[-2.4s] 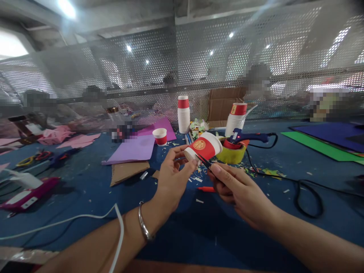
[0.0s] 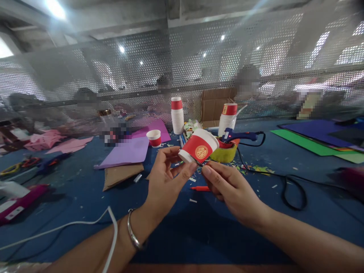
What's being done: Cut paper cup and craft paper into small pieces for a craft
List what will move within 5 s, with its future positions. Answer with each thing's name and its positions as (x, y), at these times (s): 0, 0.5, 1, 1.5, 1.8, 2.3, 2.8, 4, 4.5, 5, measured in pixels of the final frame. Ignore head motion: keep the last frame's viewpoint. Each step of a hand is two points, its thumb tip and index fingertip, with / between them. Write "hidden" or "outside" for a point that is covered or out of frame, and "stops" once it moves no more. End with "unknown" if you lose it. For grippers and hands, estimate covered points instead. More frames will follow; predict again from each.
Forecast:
left hand: (195, 163)/(182, 152) (193, 163)/(186, 158) (196, 171)/(184, 152) (194, 166)/(185, 160) (195, 171)/(187, 162) (196, 167)/(187, 153) (198, 168)/(187, 156) (194, 164)/(185, 154) (192, 161)/(184, 152) (196, 164)/(186, 155)

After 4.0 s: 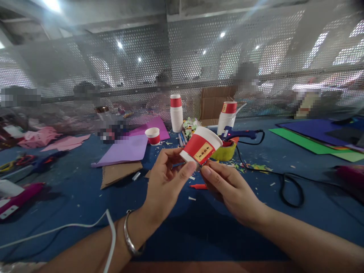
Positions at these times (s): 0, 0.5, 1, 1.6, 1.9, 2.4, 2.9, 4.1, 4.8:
red and white paper cup: (201, 146) (197, 144) (201, 147) (201, 148) (201, 148) (194, 141) (198, 145) (198, 147) (201, 148)
right hand: (200, 167)/(206, 183) (200, 167)/(206, 183) (200, 167)/(210, 183) (201, 168)/(205, 183) (201, 167)/(203, 182) (200, 167)/(209, 183) (200, 167)/(203, 181) (201, 169)/(206, 184) (201, 170)/(200, 179)

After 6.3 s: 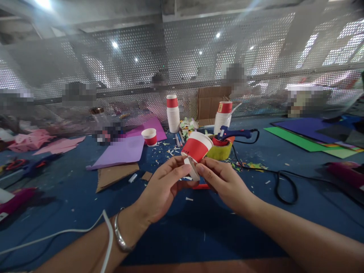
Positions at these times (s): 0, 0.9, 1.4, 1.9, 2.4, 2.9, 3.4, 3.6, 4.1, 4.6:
red and white paper cup: (197, 147) (199, 152) (191, 150) (190, 159) (187, 181) (180, 168) (182, 172) (182, 175) (177, 156) (207, 102)
small metal snips: hidden (206, 161) (204, 162) (212, 155) (201, 167) (204, 159) (195, 161) (195, 164) (198, 147) (229, 88)
white round cup base: (192, 169) (192, 172) (195, 176) (188, 176) (184, 174) (174, 163) (178, 170) (178, 172) (176, 162) (175, 162)
left hand: (191, 163)/(194, 161) (193, 167)/(194, 158) (198, 174)/(202, 165) (190, 172)/(196, 162) (184, 174)/(192, 175) (176, 158)/(182, 158) (192, 170)/(185, 161) (190, 172)/(181, 162) (185, 161)/(180, 155) (179, 157)/(180, 149)
right hand: (195, 165)/(200, 178) (198, 168)/(205, 169) (203, 169)/(205, 170) (206, 160)/(207, 156) (198, 171)/(192, 162) (196, 160)/(201, 167) (193, 165)/(197, 170) (191, 167)/(195, 172) (199, 149)/(205, 155) (227, 97)/(230, 105)

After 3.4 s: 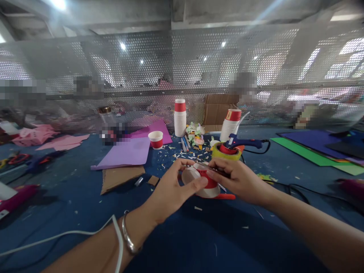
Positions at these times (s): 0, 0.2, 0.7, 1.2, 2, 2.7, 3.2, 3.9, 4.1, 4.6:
red and white paper cup: (208, 182) (207, 185) (214, 167) (234, 110) (234, 109) (239, 108) (236, 107) (237, 114) stops
small metal snips: (208, 168) (208, 171) (212, 155) (245, 96) (240, 102) (240, 105) (240, 107) (219, 132) (212, 155) (217, 177)
white round cup base: (191, 177) (189, 178) (189, 168) (190, 168) (193, 167) (195, 170) (195, 169) (195, 165) (193, 164) (201, 168)
left hand: (207, 178)/(197, 167) (203, 179)/(192, 167) (201, 168)/(193, 161) (197, 164)/(195, 155) (204, 177)/(193, 158) (206, 179)/(196, 163) (206, 179)/(195, 160) (200, 168)/(193, 156) (200, 169)/(190, 155) (208, 174)/(196, 162)
right hand: (206, 172)/(209, 178) (204, 174)/(207, 180) (214, 156)/(220, 163) (242, 105)/(245, 113) (239, 106)/(238, 108) unknown

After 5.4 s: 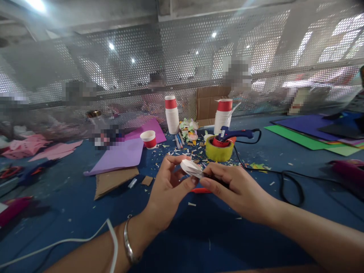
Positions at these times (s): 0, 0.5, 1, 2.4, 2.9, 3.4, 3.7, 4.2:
left hand: (199, 177)/(187, 162) (194, 171)/(187, 162) (196, 173)/(185, 160) (193, 172)/(179, 163) (193, 172)/(177, 162) (193, 173)/(178, 163) (193, 172)/(178, 162) (196, 174)/(181, 163)

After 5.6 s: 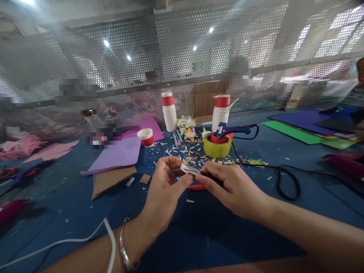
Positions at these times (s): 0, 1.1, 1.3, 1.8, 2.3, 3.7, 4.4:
small metal snips: (200, 173) (201, 173) (201, 174) (201, 173) (208, 156) (208, 165) (203, 164)
white round cup base: (189, 170) (188, 169) (187, 169) (188, 169) (189, 173) (197, 183) (181, 163)
left hand: (193, 171)/(178, 162) (195, 174)/(177, 162) (194, 174)/(177, 161) (196, 173)/(177, 162) (196, 180)/(182, 165) (194, 169)/(199, 170) (185, 173)/(183, 153)
right hand: (197, 176)/(208, 187) (198, 177)/(210, 189) (199, 178)/(210, 189) (198, 177)/(211, 189) (202, 158)/(214, 169) (200, 171)/(205, 172) (199, 170)/(210, 181)

